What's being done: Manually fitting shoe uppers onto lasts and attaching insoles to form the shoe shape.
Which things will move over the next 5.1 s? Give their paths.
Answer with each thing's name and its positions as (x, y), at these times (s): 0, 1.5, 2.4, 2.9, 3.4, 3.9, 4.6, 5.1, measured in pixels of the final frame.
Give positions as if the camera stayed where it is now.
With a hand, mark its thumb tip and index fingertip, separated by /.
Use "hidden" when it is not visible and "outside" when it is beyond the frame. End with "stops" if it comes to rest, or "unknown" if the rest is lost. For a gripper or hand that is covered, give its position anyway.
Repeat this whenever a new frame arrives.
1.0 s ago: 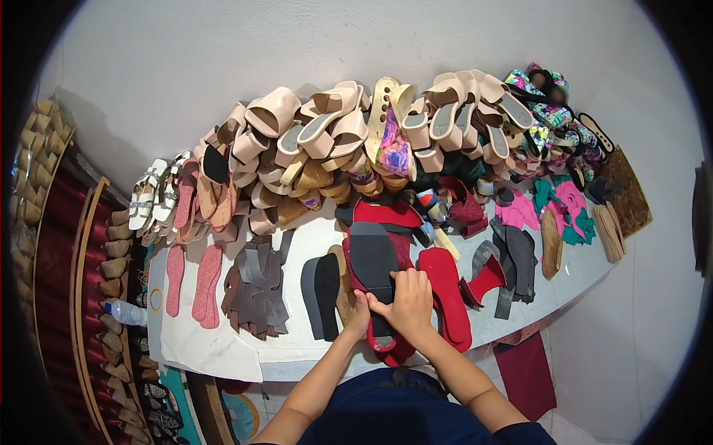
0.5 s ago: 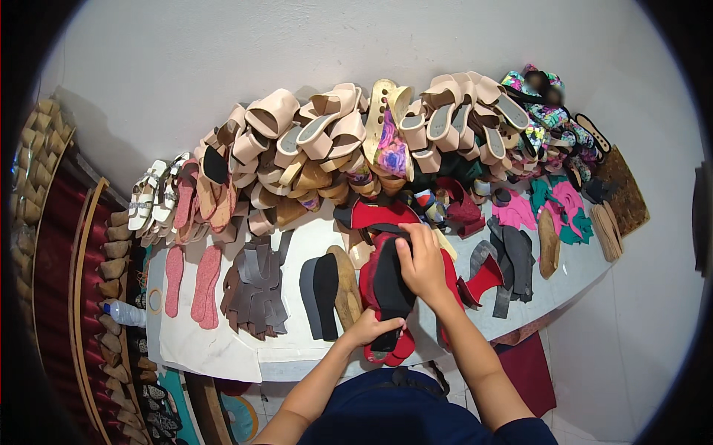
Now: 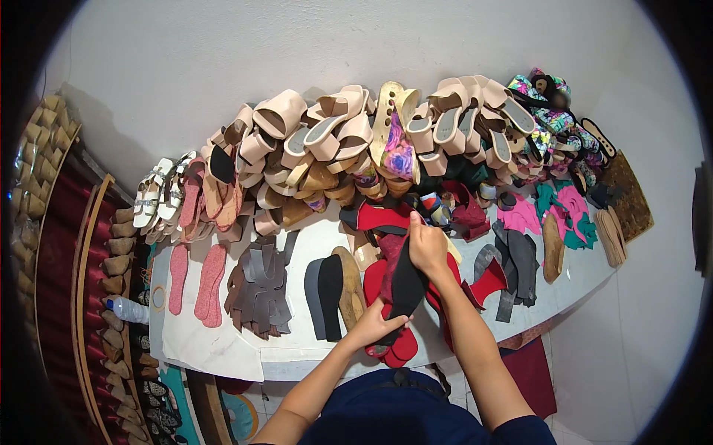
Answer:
red slide sandal with black sole: (402, 287) (403, 298) (367, 291) (354, 274) (351, 278) (343, 279) (346, 272) (366, 269)
small colorful glue can: (435, 206) (435, 206) (428, 203) (414, 265) (393, 310) (379, 329) (376, 313) (400, 311)
left hand: (405, 317)/(401, 308) (396, 330)/(394, 302) (376, 308)/(383, 304) (352, 280)/(372, 282) (354, 278)/(369, 280) (350, 287)/(364, 289) (324, 279)/(353, 270) (364, 298)/(351, 274)
right hand: (414, 215)/(414, 239) (429, 213)/(419, 250) (425, 212)/(438, 194) (406, 280)/(420, 246) (393, 324)/(397, 294) (389, 322)/(384, 302) (381, 316)/(385, 298) (382, 320)/(389, 299)

